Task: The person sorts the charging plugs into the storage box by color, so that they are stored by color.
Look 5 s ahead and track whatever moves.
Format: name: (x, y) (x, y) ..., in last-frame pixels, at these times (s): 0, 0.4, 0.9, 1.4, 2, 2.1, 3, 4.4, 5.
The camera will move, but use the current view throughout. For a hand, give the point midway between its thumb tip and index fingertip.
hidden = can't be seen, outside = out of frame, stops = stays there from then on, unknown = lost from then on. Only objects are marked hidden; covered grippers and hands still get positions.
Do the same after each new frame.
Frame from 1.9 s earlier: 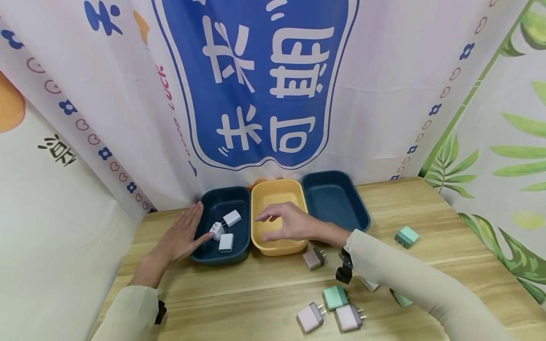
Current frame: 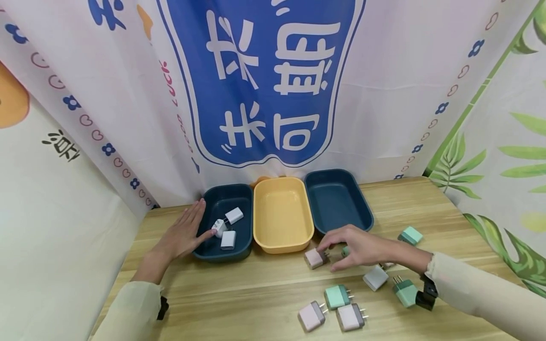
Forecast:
white charging plug: (375, 278) (375, 278) (375, 278) (375, 278) (375, 278) (375, 278) (366, 274) (331, 260) (311, 252)
right hand: (316, 260) (333, 269) (354, 275) (360, 279) (362, 282) (361, 282) (352, 277) (319, 261) (299, 255)

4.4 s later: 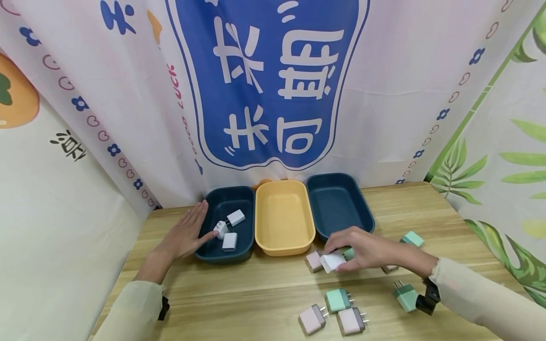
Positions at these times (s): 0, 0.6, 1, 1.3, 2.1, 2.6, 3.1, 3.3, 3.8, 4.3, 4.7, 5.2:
white charging plug: (333, 261) (313, 254) (300, 245) (288, 236) (270, 228) (263, 223) (254, 216) (251, 215) (244, 213) (242, 212) (242, 212) (237, 227)
right hand: (321, 263) (301, 257) (289, 247) (277, 240) (257, 230) (251, 224) (242, 216) (239, 214) (233, 212) stops

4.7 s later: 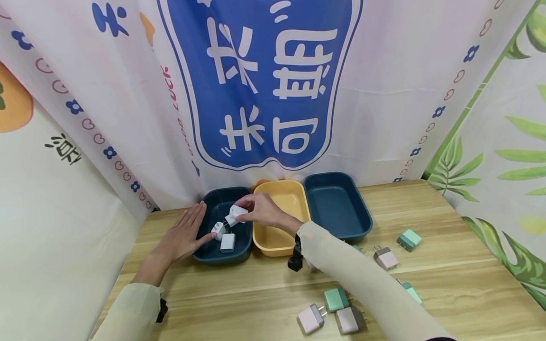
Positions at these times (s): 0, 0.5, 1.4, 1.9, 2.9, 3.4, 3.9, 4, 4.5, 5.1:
white charging plug: (239, 213) (234, 228) (234, 228) (234, 228) hidden hidden hidden hidden hidden hidden
right hand: (229, 213) (231, 211) (251, 216) (265, 231) (288, 274) (297, 296) (299, 311) (299, 312) (300, 317) (298, 311)

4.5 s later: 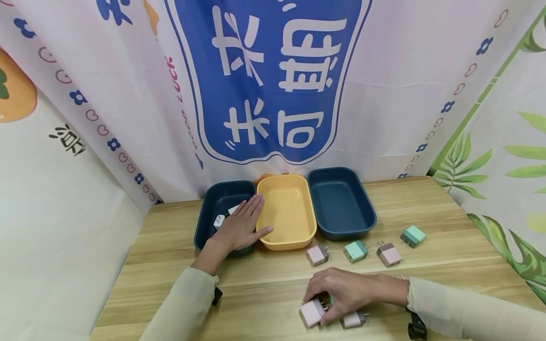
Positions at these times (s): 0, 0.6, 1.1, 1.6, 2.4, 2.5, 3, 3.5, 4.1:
pink and grey charging plug: (312, 313) (311, 306) (306, 290) (302, 270) (295, 241) (295, 237) (295, 224) (294, 216) (294, 207)
right hand: (303, 311) (301, 305) (298, 291) (293, 271) (287, 241) (287, 239) (287, 226) (286, 218) (286, 209)

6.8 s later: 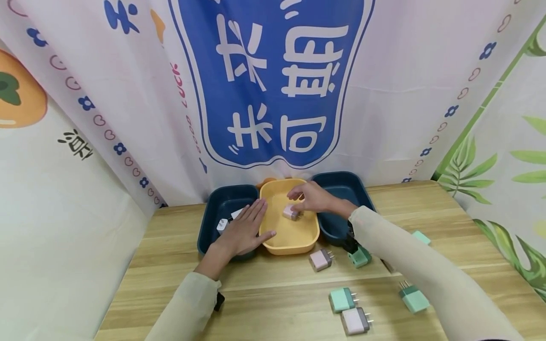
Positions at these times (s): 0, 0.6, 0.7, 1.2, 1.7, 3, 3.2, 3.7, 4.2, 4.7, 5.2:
pink and grey charging plug: (320, 260) (320, 260) (320, 260) (320, 260) (320, 260) (320, 260) (320, 260) (322, 266) (323, 268) (322, 270) (318, 268)
right hand: (282, 204) (286, 211) (287, 212) (295, 223) (305, 234) (312, 264) (312, 264) (311, 267) (309, 269) (309, 270) (305, 269)

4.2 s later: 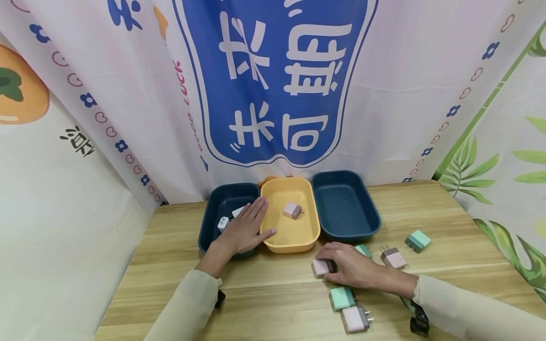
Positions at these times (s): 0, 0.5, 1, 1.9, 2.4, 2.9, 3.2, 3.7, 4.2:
pink and grey charging plug: (323, 267) (323, 269) (319, 266) (312, 237) (305, 223) (301, 214) (298, 212) (294, 214) (293, 215)
right hand: (310, 268) (310, 269) (306, 267) (300, 239) (292, 226) (290, 217) (287, 215) (283, 216) (282, 217)

